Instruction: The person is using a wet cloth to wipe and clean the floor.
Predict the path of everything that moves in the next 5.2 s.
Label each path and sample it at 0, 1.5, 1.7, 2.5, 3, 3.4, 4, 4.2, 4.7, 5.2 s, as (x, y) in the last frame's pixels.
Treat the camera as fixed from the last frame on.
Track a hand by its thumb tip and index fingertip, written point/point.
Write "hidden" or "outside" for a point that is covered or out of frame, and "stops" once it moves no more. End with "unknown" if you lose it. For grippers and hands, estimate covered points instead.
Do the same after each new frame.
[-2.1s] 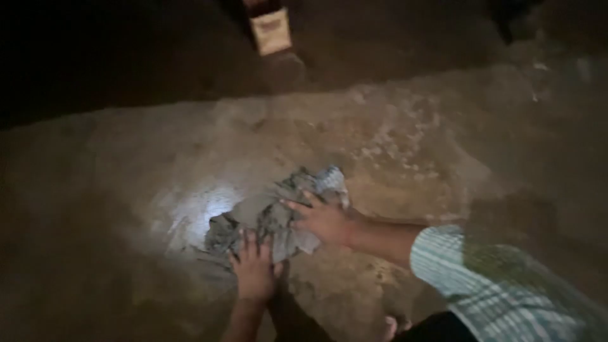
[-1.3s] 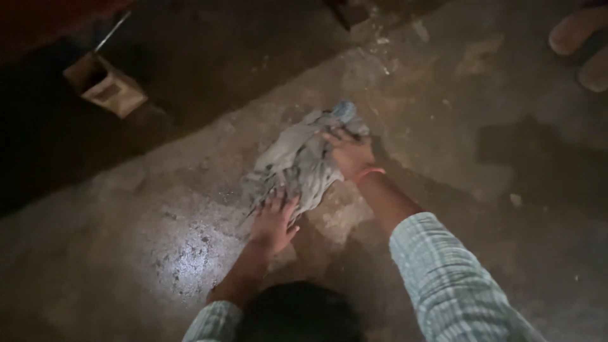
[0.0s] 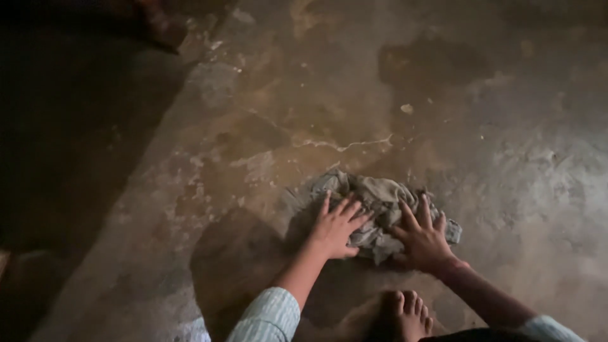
gray cleaning cloth: (378, 211) (388, 154) (421, 161) (463, 158) (500, 159) (527, 234) (487, 259) (485, 257) (542, 227) (548, 227)
left hand: (356, 252)/(374, 213) (374, 195)/(370, 162) (398, 200)/(404, 172) (446, 190)/(453, 154) (477, 194)/(489, 159) (499, 263)/(521, 240) (434, 273)/(471, 265) (438, 261)/(470, 257) (504, 220)/(519, 221) (510, 228)/(527, 228)
right hand: (395, 259)/(388, 226) (413, 189)/(406, 163) (448, 198)/(440, 171) (468, 199)/(470, 172) (511, 202)/(517, 176) (520, 292)/(539, 274) (474, 318)/(487, 292) (484, 303)/(497, 285) (542, 267)/(557, 254) (550, 274)/(555, 251)

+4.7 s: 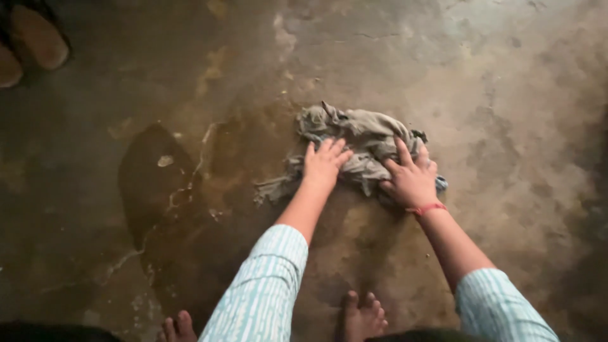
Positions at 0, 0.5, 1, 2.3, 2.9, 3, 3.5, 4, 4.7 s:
gray cleaning cloth: (363, 147) (360, 149) (313, 183) (372, 63) (336, 110) (327, 129) (329, 257) (429, 246) (430, 132)
left hand: (336, 164)/(350, 152) (337, 176)/(350, 162) (293, 218)/(306, 202) (365, 69)/(376, 63) (328, 121)/(337, 121) (309, 139)/(321, 140) (308, 261)/(318, 259) (407, 256)/(419, 255) (403, 137)/(414, 127)
right hand: (383, 185)/(385, 164) (388, 191)/(378, 167) (352, 210)/(334, 204) (379, 102)/(388, 85) (326, 162)/(337, 150) (313, 183)/(325, 172) (348, 310)/(343, 288) (466, 270)/(450, 261) (458, 142)/(453, 139)

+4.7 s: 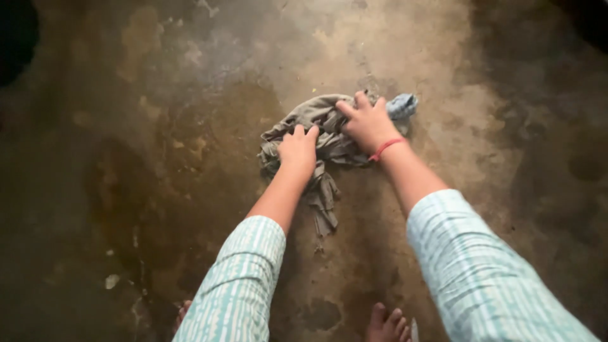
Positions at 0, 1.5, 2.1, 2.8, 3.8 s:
gray cleaning cloth: (328, 131) (292, 102) (297, 20) (303, 98) (291, 16)
left hand: (309, 146)/(314, 131) (286, 111)/(288, 97) (289, 31)/(289, 18) (289, 119)/(296, 110) (311, 46)/(292, 28)
right hand: (354, 130)/(349, 128) (323, 129)/(312, 114) (315, 33)/(317, 23) (337, 111)/(329, 111) outside

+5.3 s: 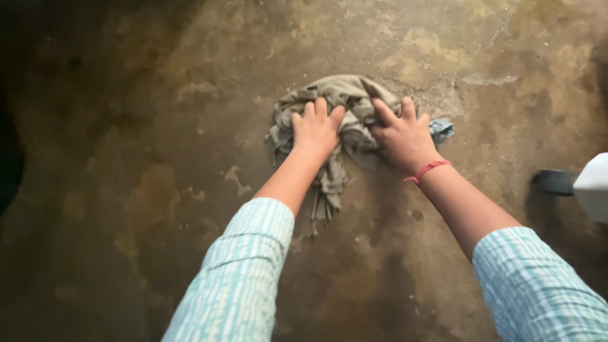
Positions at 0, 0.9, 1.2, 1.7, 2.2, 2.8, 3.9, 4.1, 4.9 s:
gray cleaning cloth: (342, 116) (379, 85) (341, 132) (335, 134) (358, 62) outside (376, 1) outside outside
left hand: (335, 135)/(339, 113) (322, 121)/(334, 94) (304, 175)/(312, 146) (321, 172)/(322, 145) (341, 81)/(344, 71) outside (357, 7)/outside outside outside
right hand: (383, 145)/(375, 136) (408, 107)/(397, 94) (370, 157)/(361, 150) (380, 153)/(362, 141) (401, 86)/(383, 69) outside (402, 38)/(395, 20) (419, 16)/outside outside

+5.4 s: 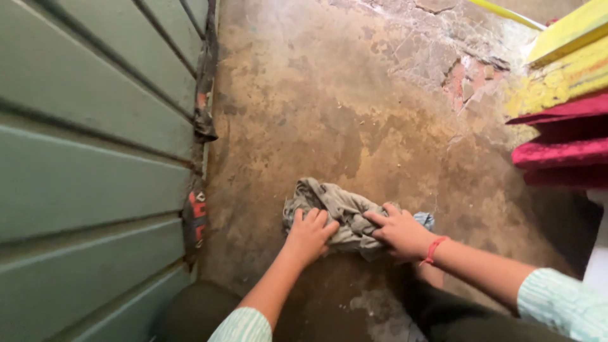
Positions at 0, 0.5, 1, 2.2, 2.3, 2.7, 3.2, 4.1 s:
gray cleaning cloth: (342, 217) (373, 182) (367, 132) (377, 151) (378, 147) (366, 93) (346, 59) (324, 70)
left hand: (325, 248)/(335, 225) (366, 211)/(372, 189) (352, 153)/(355, 144) (359, 178)/(372, 158) (360, 170)/(374, 151) (359, 115)/(365, 96) (327, 82)/(342, 71) (320, 91)/(319, 86)
right hand: (390, 250)/(376, 238) (414, 190)/(404, 183) (398, 126)/(394, 127) (411, 161)/(404, 161) (410, 152)/(405, 153) (398, 90)/(393, 92) (366, 55)/(366, 52) (364, 73)/(361, 70)

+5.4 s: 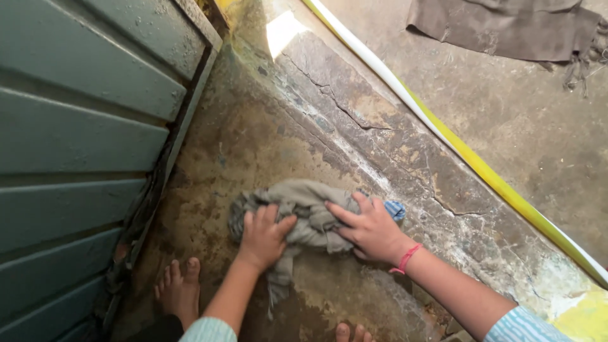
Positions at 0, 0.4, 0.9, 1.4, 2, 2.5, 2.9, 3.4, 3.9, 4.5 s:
gray cleaning cloth: (306, 217) (319, 161) (296, 198) (354, 96) (351, 175) (347, 54) (346, 162) (344, 70) (334, 109) (327, 139)
left hand: (285, 237)/(294, 219) (297, 163)/(311, 150) (272, 210)/(282, 197) (335, 88)/(348, 78) (331, 184)/(340, 181) (308, 51)/(315, 48) (323, 168)/(331, 166) (322, 68)/(319, 66) (315, 100)/(321, 96) (302, 137)/(310, 136)
right hand: (350, 242)/(338, 230) (350, 196)/(342, 180) (331, 242)/(321, 220) (389, 119)/(386, 110) (378, 215)/(374, 196) (374, 102)/(371, 83) (367, 203)/(364, 187) (368, 118)/(366, 101) (349, 140)/(352, 128) (345, 170)/(341, 157)

